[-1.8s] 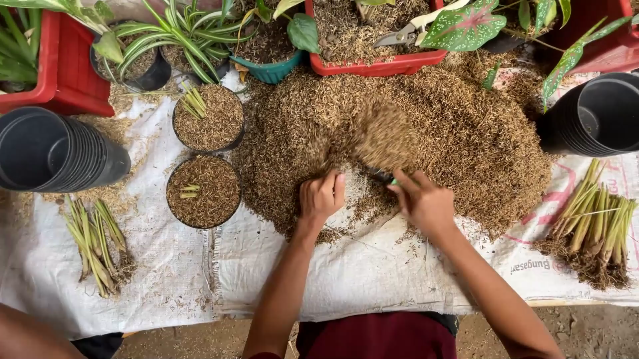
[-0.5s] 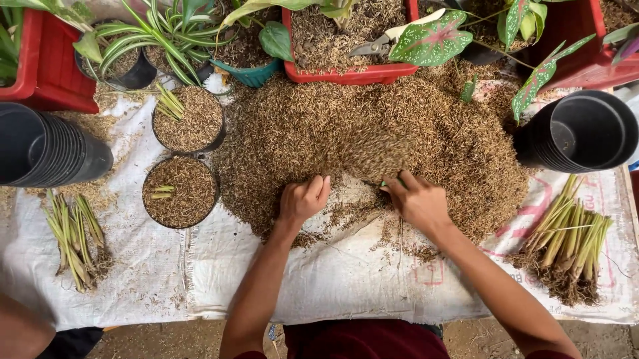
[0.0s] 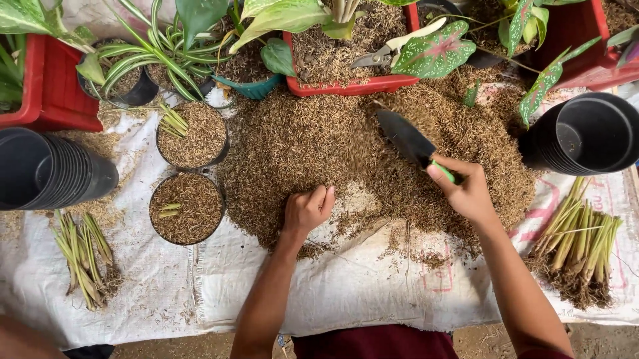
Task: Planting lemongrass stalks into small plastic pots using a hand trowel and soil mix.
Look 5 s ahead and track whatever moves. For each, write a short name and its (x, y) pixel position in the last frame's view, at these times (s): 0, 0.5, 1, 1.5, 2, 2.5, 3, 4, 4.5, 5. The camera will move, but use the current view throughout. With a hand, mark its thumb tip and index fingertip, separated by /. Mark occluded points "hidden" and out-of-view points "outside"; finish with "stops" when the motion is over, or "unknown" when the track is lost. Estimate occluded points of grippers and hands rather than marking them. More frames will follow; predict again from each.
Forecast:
hand trowel with green handle: (419, 152) (406, 222) (380, 197) (392, 148) (416, 182) (360, 203) (376, 189) (427, 191) (398, 188) (393, 213)
left hand: (333, 191)/(323, 206) (337, 193)/(326, 209) (333, 194)/(327, 207) (334, 195)/(331, 204) (321, 193)/(325, 199) (313, 193)/(319, 199) (325, 197)/(326, 203) stops
right hand: (429, 171)/(422, 158) (420, 234)/(413, 224) (389, 199)/(390, 192) (404, 151)/(404, 145) (422, 194)/(420, 182) (365, 217)/(372, 213) (390, 200)/(386, 188) (436, 205)/(429, 194) (402, 203)/(408, 197) (396, 232)/(395, 221)

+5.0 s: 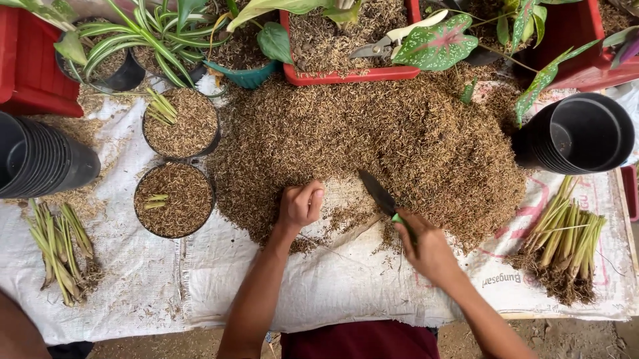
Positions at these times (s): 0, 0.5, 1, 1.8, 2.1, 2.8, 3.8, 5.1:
hand trowel with green handle: (389, 208) (340, 196) (380, 182) (405, 163) (384, 145) (347, 144) (338, 161) (373, 157)
left hand: (321, 191)/(322, 198) (310, 201)/(320, 200) (315, 201)/(323, 199) (317, 197)/(324, 198) (313, 196)/(321, 198) (314, 199)/(323, 199) (305, 201)/(320, 199) (308, 200)/(321, 200)
right hand: (392, 227)/(391, 216) (340, 222)/(335, 219) (396, 194)/(386, 186) (413, 161)/(411, 167) (403, 139)/(420, 144) (371, 132)/(382, 141) (360, 146)/(368, 153) (388, 156)/(400, 160)

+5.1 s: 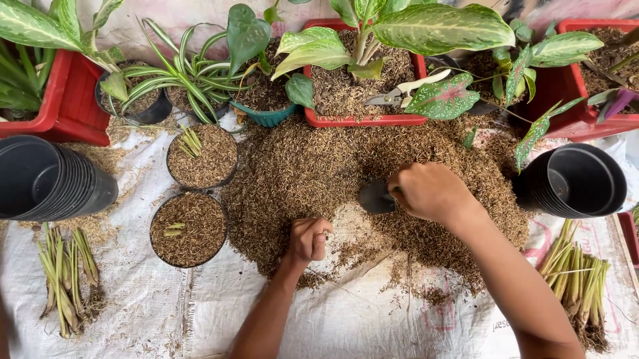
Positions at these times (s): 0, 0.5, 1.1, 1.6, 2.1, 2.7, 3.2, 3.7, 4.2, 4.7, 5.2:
hand trowel with green handle: (383, 194) (392, 205) (416, 211) (434, 219) (426, 198) stops
left hand: (319, 234)/(331, 234) (322, 231)/(330, 233) (321, 227)/(329, 233) (325, 226)/(327, 233) (329, 225)/(331, 234) (333, 225)/(333, 234) (347, 225)/(341, 231) (344, 229)/(335, 238) (350, 229)/(348, 227) (347, 231)/(334, 244) (344, 229)/(339, 242)
right hand: (399, 194)/(410, 198) (412, 204)/(419, 214) (436, 211)/(445, 219) (446, 221)/(438, 216) (439, 199)/(444, 167) (433, 180)/(458, 144) (376, 236)/(362, 227) (376, 233)/(371, 222) (384, 240)/(390, 241) (381, 246)/(387, 245) (504, 208)/(547, 198)

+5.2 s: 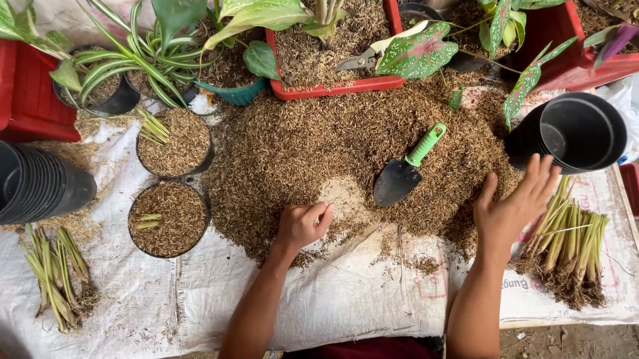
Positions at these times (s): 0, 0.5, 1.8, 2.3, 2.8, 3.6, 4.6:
hand trowel with green handle: (408, 166) (408, 166) (408, 166) (408, 166) (408, 166) (408, 166) (420, 190)
small black plastic pot: (581, 132) (581, 132) (576, 155) (356, 199) (346, 192) (344, 186) (344, 183)
left hand: (329, 207)/(325, 221) (330, 207)/(327, 219) (331, 208)/(328, 216) (318, 241)/(292, 188) (353, 240)/(326, 182) (348, 217)/(315, 175) (345, 213)/(307, 176)
right hand: (492, 171)/(538, 156) (529, 167)/(565, 153) (523, 184)/(529, 196) (399, 219)/(389, 225) (384, 216)/(371, 219) (427, 181)/(460, 153) (425, 181)/(452, 161)

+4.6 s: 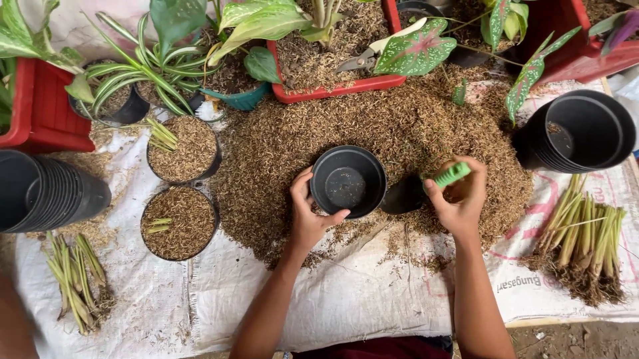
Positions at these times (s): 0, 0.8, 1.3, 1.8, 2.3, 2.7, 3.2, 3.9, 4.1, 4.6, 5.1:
hand trowel with green handle: (425, 187) (458, 175) (443, 170) (436, 166) (409, 177) (457, 174) (427, 161) (423, 165) (413, 172) (380, 185) (380, 186)
left hand: (350, 213)/(311, 176) (350, 213)/(312, 180) (352, 210)/(311, 177) (343, 209)/(312, 172) (335, 203)/(313, 178) (346, 213)/(313, 180) (341, 210)/(315, 172) (328, 202)/(315, 178) (330, 205)/(315, 171) (321, 195)/(313, 177) (323, 196)/(314, 176)
right hand: (430, 178)/(457, 158) (463, 172)/(480, 175) (454, 174)/(460, 170) (451, 171)/(456, 163) (428, 187)/(434, 182) (485, 180)/(490, 176) (442, 167)/(451, 162) (445, 174)/(452, 167) (435, 184)/(443, 179) (399, 196)/(396, 195) (394, 201)/(391, 195)

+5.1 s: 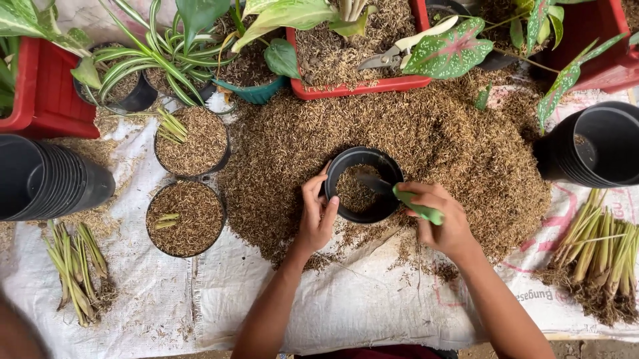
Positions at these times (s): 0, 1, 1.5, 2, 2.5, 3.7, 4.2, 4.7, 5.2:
hand trowel with green handle: (397, 192) (398, 195) (398, 200) (398, 199) (395, 201) (397, 207) (397, 206) (391, 205) (389, 207)
left hand: (336, 200)/(328, 178) (330, 198)/(317, 181) (325, 194)/(315, 178) (323, 195)/(308, 179) (324, 194)/(312, 179) (335, 205)/(326, 186) stops
right hand: (411, 210)/(409, 203) (408, 216)/(412, 208) (413, 216)/(415, 211) (411, 214)/(411, 210) (404, 217)/(405, 212) (403, 229)/(409, 224) (409, 231)/(413, 224) (403, 224)/(404, 220) (400, 226)/(399, 222)

